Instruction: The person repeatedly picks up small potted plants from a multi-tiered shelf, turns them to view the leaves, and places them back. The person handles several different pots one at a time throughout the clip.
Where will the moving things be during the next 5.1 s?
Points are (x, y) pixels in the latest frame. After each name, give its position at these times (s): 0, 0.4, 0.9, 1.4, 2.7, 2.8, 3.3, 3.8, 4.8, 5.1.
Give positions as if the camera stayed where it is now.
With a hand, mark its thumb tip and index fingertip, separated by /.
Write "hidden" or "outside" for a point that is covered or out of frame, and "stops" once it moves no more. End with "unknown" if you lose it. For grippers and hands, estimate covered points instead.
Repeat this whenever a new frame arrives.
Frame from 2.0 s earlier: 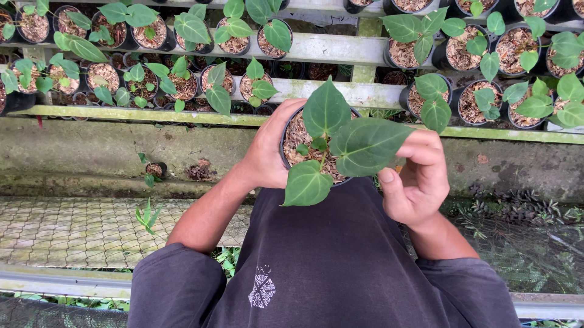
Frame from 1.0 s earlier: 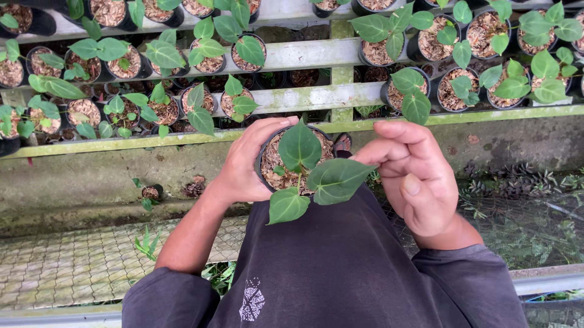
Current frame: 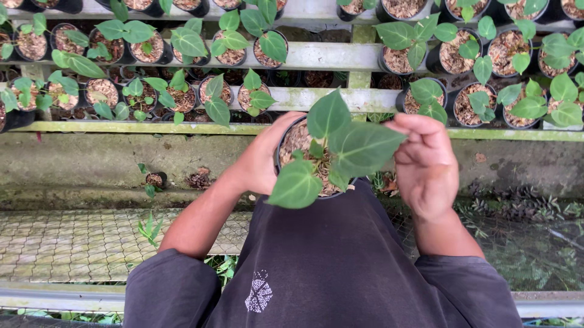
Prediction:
black pot with three large heart-shaped leaves and small shoots: (314, 157) (337, 140) (352, 135) (352, 132) (348, 130) (347, 131) (348, 136) (362, 150) (372, 167) (376, 167)
left hand: (310, 188)/(312, 115) (303, 179)/(326, 100) (317, 222)/(308, 115) (318, 227)/(307, 110) (317, 212)/(310, 111) (318, 212)/(309, 111) (316, 213)/(310, 111) (319, 236)/(318, 128) (315, 267)/(324, 156) (314, 272)/(326, 163)
right hand: (438, 172)/(401, 119) (334, 195)/(345, 96) (381, 127)/(372, 85) (341, 172)/(368, 89) (366, 137)/(379, 100) (366, 135)/(375, 100) (359, 146)/(365, 97) (356, 163)/(380, 116) (367, 197)/(379, 119) (378, 186)/(380, 124)

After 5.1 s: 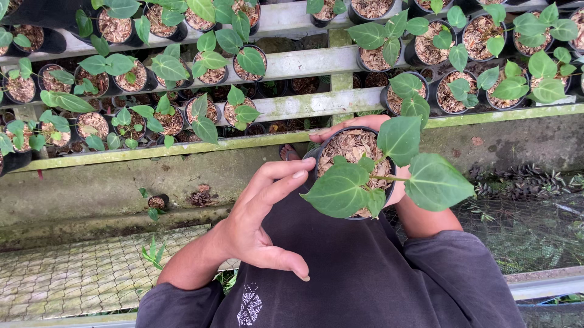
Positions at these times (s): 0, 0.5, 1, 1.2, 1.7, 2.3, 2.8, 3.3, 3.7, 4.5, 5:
black pot with three large heart-shaped leaves and small shoots: (353, 170) (333, 155) (307, 139) (310, 138) (331, 128) (241, 172) (220, 189) (217, 184) (219, 182) (226, 193) (224, 192)
left hand: (305, 281)/(300, 173) (306, 209)/(288, 145) (284, 163)/(279, 135) (296, 158)/(294, 138) (319, 154)/(311, 140) (246, 190)/(244, 184) (230, 200)/(230, 197) (227, 194)/(228, 192) (232, 190)/(232, 189) (237, 197)/(236, 196) (234, 195)/(233, 195)
right hand: (358, 189)/(352, 128) (337, 148)/(316, 122) (313, 166)/(315, 111) (317, 167)/(318, 107) (363, 152)/(352, 102) (261, 172)/(244, 158) (191, 202)/(171, 195) (162, 196)/(144, 186) (165, 199)/(151, 191) (178, 206)/(167, 200) (185, 192)/(176, 187)

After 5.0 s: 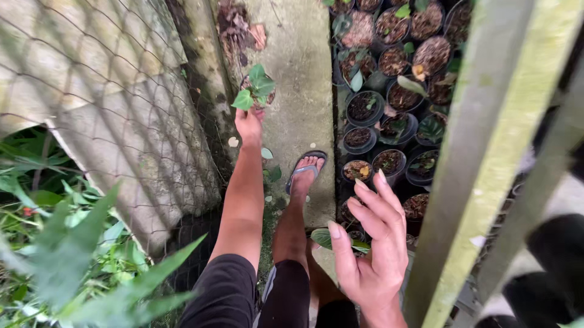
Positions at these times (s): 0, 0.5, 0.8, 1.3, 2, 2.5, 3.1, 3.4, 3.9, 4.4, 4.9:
left hand: (252, 105)/(251, 101) (247, 99)/(246, 96) (248, 107)/(246, 103) (266, 162)/(265, 165) outside outside outside outside outside outside outside
right hand: (334, 220)/(354, 200) (303, 196)/(313, 181) (299, 207)/(308, 192) (276, 321)/(280, 308) outside outside outside outside outside outside outside

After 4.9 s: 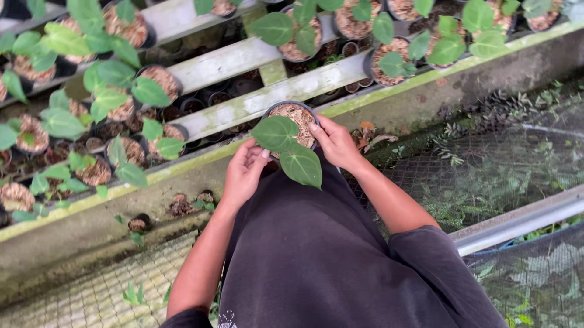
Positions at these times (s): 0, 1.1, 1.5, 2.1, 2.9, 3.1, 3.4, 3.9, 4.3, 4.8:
black pot with two broad leaves: (290, 128) (334, 85) stops
small black pot with small leaves: hidden (217, 2) (218, 2) (227, 86) (268, 131) (235, 127) (214, 123) (212, 127) (208, 128) (204, 128)
left hand: (265, 155)/(260, 139) (221, 25)/(210, 26) (220, 17)/(213, 11) (221, 114)/(202, 81) (269, 153)/(255, 129) (225, 161)/(212, 142) (137, 189)/(121, 173) (144, 187)/(135, 168) (154, 185)/(146, 164) (197, 157)/(192, 137)
right hand: (312, 126)/(307, 114) (352, 85)/(350, 87) (354, 93)/(360, 86) (338, 78)/(330, 61) (315, 116)/(307, 115) (267, 116)/(260, 113) (235, 116)/(231, 113) (234, 119)/(230, 113) (230, 120)/(230, 110) (258, 132)/(261, 128)

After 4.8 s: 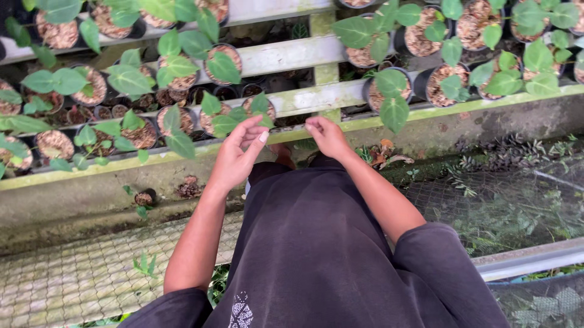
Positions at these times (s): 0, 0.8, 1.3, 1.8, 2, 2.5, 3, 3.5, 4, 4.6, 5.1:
black pot with two broad leaves: (388, 91) (387, 90) (400, 98) (382, 108) (351, 101) (311, 100) (309, 99) (370, 119) (401, 140) (358, 113) (309, 105)
left hand: (265, 136)/(262, 116) (364, 103)/(356, 91) (372, 120)/(361, 106) (358, 148)/(339, 122) (311, 140)/(295, 118) (260, 139)/(246, 123) (276, 118)/(266, 102) (330, 162)/(315, 113) (347, 192)/(340, 150) (308, 155)/(299, 123) (264, 144)/(258, 122)
right hand: (307, 126)/(310, 123) (399, 106)/(393, 107) (413, 105)/(405, 107) (402, 105)/(390, 110) (373, 101)/(364, 105) (331, 102)/(329, 105) (329, 102)/(327, 105) (388, 95)/(384, 92) (408, 111)/(398, 106) (379, 94)/(375, 100) (328, 109)/(330, 113)

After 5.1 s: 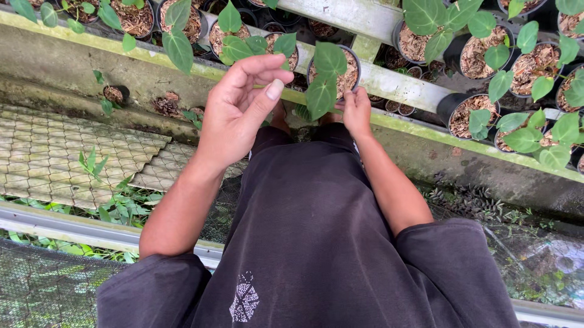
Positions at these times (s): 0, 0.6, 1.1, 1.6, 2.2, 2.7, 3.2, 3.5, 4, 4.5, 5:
black pot with three pointed leaves: (420, 41) (420, 41) (420, 41) (425, 33) (500, 139) (529, 184) (476, 134) (408, 23) outside outside outside
left hand: (277, 89)/(280, 60) (285, 88)/(289, 61) (307, 80)/(313, 57) (335, 85)/(341, 64) (466, 113)/(499, 52) (477, 128)/(506, 77) (400, 77)/(411, 42) (272, 55)/(278, 31) (249, 65)/(253, 41) (257, 54)/(262, 30) (262, 53)/(266, 28)
right hand: (348, 87)/(347, 93) (344, 83)/(343, 88) (383, 79)/(376, 78) (426, 52)/(414, 52) (495, 129)/(487, 115) (507, 159)/(497, 149) (490, 122)/(470, 122) (435, 27)/(416, 34) outside/(345, 3) outside/(340, 1) outside/(342, 2)

